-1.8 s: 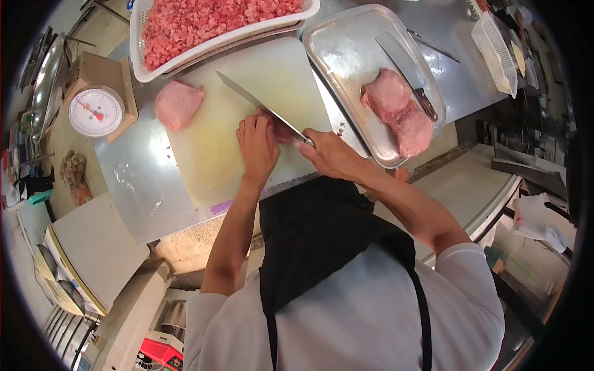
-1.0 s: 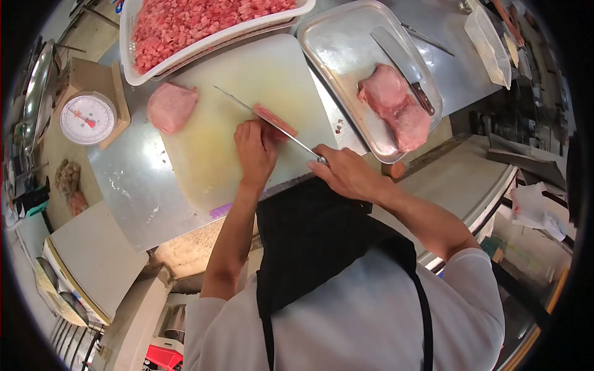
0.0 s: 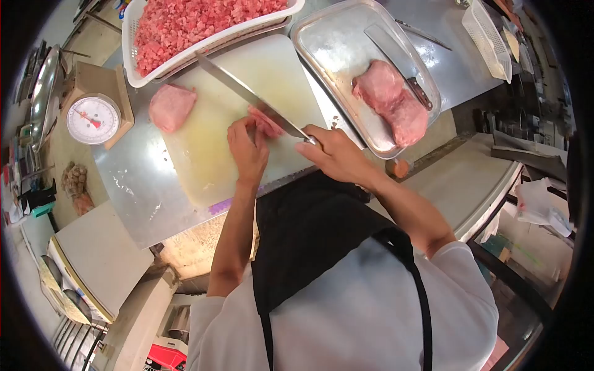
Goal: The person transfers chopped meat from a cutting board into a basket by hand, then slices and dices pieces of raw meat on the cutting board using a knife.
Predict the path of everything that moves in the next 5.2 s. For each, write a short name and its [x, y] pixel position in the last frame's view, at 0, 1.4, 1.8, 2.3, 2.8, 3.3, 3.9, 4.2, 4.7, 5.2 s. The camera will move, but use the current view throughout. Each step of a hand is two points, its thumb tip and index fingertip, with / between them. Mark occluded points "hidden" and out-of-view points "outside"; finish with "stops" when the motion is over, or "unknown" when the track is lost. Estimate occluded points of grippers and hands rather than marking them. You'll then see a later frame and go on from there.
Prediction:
cleaver with wooden handle: [265, 108] [330, 86] [315, 98] [296, 97] [305, 91] [299, 117] [269, 98] [264, 104] [259, 105] [258, 120]
small pile of cut pork pieces: [264, 123] [286, 107] [269, 109] [258, 116] [273, 116] [267, 123] stops
left hand: [259, 129]/[254, 123] [294, 114]/[294, 101] [275, 128]/[266, 100] [253, 119]/[252, 106] [279, 132]/[266, 103] [268, 114]/[265, 106] [266, 116]/[266, 111] [265, 114]/[265, 112] [258, 119]/[260, 115] [252, 124]/[251, 118]
right hand: [298, 147]/[303, 138] [356, 124]/[340, 134] [353, 133]/[332, 155] [331, 127]/[313, 146] [322, 137]/[324, 133] [331, 151]/[334, 152] [295, 131]/[307, 141] [288, 135]/[299, 138] [286, 137]/[299, 142] [284, 150]/[295, 152]

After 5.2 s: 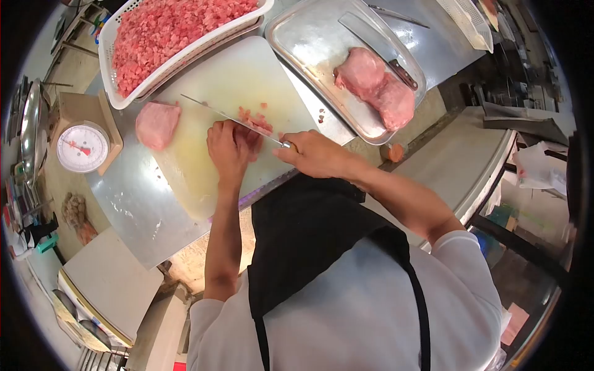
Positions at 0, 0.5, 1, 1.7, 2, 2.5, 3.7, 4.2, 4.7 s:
cleaver with wooden handle: [243, 124] [231, 123] [230, 126] [231, 133] [227, 136] [236, 137] [239, 141] [234, 147] [230, 143]
left hand: [238, 129]/[236, 123] [235, 134]/[235, 125] [234, 140]/[232, 133] [233, 145]/[231, 139] [231, 146]/[230, 142] [242, 153]/[241, 146] [248, 163]/[246, 159] [242, 167]/[242, 164] [233, 164]/[227, 156]
right hand: [273, 150]/[285, 150] [261, 149]/[269, 144] [263, 152]/[275, 152] [259, 158]/[273, 158] [256, 160]/[265, 155] [268, 168]/[279, 169] [273, 175]/[283, 178] [265, 183]/[269, 184] [256, 174]/[265, 173]

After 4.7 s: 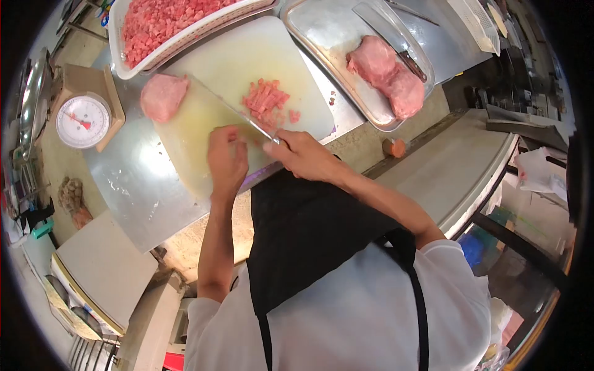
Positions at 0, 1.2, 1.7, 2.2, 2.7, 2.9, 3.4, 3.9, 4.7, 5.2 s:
cleaver with wooden handle: [241, 114] [328, 93] [279, 82] [234, 40] [305, 80] [306, 85] [290, 81] [274, 79] [280, 109] [283, 118]
small pile of cut pork pieces: [265, 101] [276, 100] [274, 92] outside hidden hidden hidden hidden hidden hidden
round chunk of raw pork: [163, 97] [163, 97] [163, 97] [163, 97] [163, 97] [163, 97] [167, 93] [233, 118] [230, 115] [241, 128]
left hand: [242, 138]/[236, 130] [301, 140]/[287, 96] [289, 94]/[266, 73] outside [174, 16]/[161, 10] [181, 30]/[164, 24] [148, 81]/[146, 77] [215, 106]/[213, 92] [226, 128]/[216, 94] [202, 96]/[201, 93]
right hand: [267, 147]/[275, 149] [347, 150]/[344, 139] [299, 137]/[294, 135] [256, 78]/[247, 89] [329, 128]/[321, 126] [327, 131]/[322, 128] [317, 128]/[311, 119] [307, 125]/[300, 112] [315, 138]/[314, 133] [330, 153]/[328, 143]

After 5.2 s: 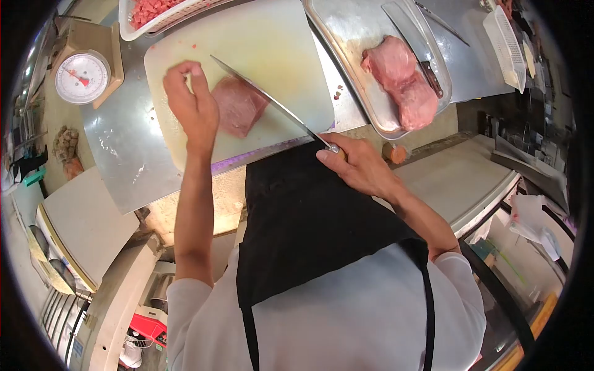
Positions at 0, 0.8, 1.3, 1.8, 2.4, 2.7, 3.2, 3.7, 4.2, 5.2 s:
cleaver with wooden handle: [278, 106] [262, 103] [271, 112] [250, 106] [262, 114] [255, 114] [241, 103] [247, 116] [242, 107] [251, 90]
left hand: [197, 70]/[197, 65] [241, 51]/[229, 58] [247, 46]/[223, 56] [228, 57]/[217, 62] [235, 51]/[213, 63] [232, 59]/[216, 69] [214, 51]/[202, 61] [226, 59]/[209, 72] [218, 55]/[206, 63] [196, 102]/[188, 90]
right hand: [320, 153]/[322, 140] [285, 145]/[298, 136] [300, 154]/[308, 142] [274, 149]/[288, 138] [295, 157]/[300, 143] [283, 160]/[295, 146] [268, 137]/[276, 123] [276, 159]/[286, 146] [265, 139]/[274, 125] [289, 139]/[295, 130]

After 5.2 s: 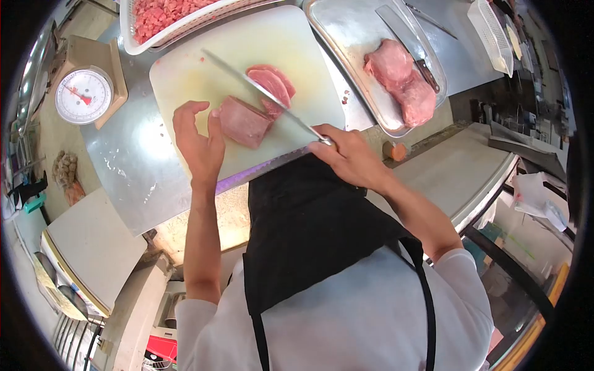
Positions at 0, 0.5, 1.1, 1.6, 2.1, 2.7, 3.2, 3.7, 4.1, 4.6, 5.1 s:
cleaver with wooden handle: [271, 99] [316, 79] [299, 102] [281, 137] [253, 125] [268, 141] [251, 128] [267, 148] [248, 135] [253, 144] [248, 138]
left hand: [214, 114]/[205, 103] [260, 105]/[274, 80] [216, 73]/[218, 55] [245, 65]/[241, 69] [222, 79]/[216, 79] [238, 83]/[228, 88] [218, 81]/[213, 83] [231, 85]/[221, 92] [213, 87]/[209, 88] [214, 81]/[206, 86] [213, 89]/[209, 92]
right hand: [314, 144]/[315, 135] [334, 127]/[338, 123] [336, 157]/[337, 146] [319, 181]/[325, 167] [282, 160]/[291, 148] [306, 181]/[310, 165] [278, 161]/[286, 148] [301, 186]/[307, 170] [276, 172]/[285, 159] [286, 180]/[291, 162] [275, 174]/[284, 160]

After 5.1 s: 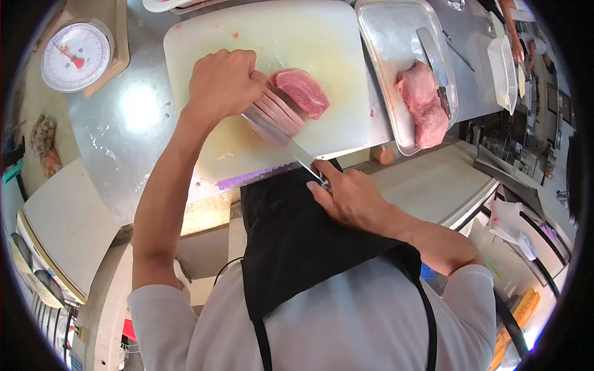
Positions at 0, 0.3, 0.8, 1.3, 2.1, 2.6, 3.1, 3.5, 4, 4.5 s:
cleaver with wooden handle: [283, 141] [275, 133] [271, 128] [270, 131] [294, 163] [265, 119] [246, 117] [281, 147] [267, 142] [268, 134]
left hand: [251, 76]/[243, 77] [249, 68]/[243, 66] [267, 135]/[265, 127] [265, 137]/[262, 129] [261, 133]/[258, 125] [261, 134]/[260, 127] [257, 135]/[257, 126] [259, 135]/[258, 127] [261, 138]/[255, 122] [264, 137]/[257, 120]
right hand: [311, 187]/[320, 172] [304, 171]/[311, 156] [305, 187]/[302, 146] [304, 184]/[301, 151] [337, 217]/[339, 193] [302, 168]/[307, 160] [284, 163]/[290, 143] [328, 204]/[329, 182] [311, 196]/[314, 173] [313, 189]/[318, 170]

